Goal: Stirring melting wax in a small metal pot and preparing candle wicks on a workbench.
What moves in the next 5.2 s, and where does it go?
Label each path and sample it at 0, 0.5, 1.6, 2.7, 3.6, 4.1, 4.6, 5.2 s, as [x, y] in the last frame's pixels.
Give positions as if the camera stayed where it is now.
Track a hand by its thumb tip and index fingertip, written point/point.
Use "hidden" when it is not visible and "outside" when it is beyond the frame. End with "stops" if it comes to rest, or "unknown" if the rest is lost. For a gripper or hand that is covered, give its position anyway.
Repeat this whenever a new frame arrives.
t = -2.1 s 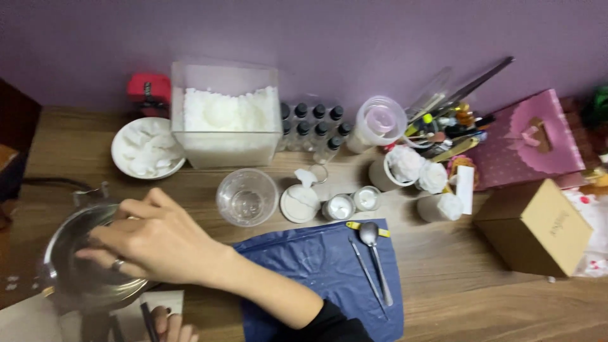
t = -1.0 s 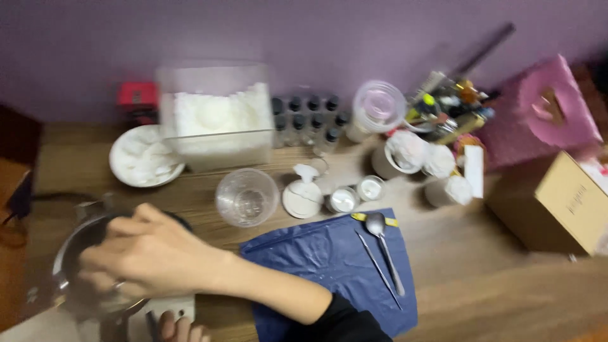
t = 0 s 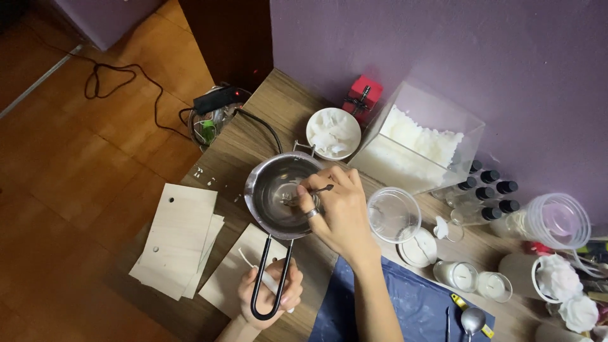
right hand: [301, 189]/[304, 194] [302, 187]/[304, 196] [302, 186]/[304, 192] [301, 183]/[304, 191] [312, 180]/[315, 188] [306, 181]/[309, 187] stops

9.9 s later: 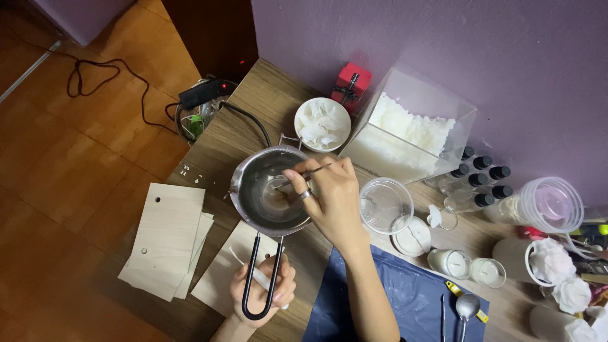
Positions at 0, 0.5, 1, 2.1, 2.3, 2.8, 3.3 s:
thin metal stirring tool: [303, 177] [300, 180] [304, 176] [304, 181] [300, 182] [318, 187] [395, 278]
left hand: [244, 266]/[282, 277] [245, 265]/[281, 276] [244, 266]/[281, 277] [244, 266]/[280, 277] [244, 267]/[281, 277] [246, 265]/[283, 275] [240, 260]/[284, 264]
right hand: [289, 175]/[295, 175] [291, 174]/[293, 176] [295, 171]/[297, 175] [294, 176]/[295, 182] [291, 178]/[293, 186] [318, 181]/[312, 183] [423, 320]/[401, 293]

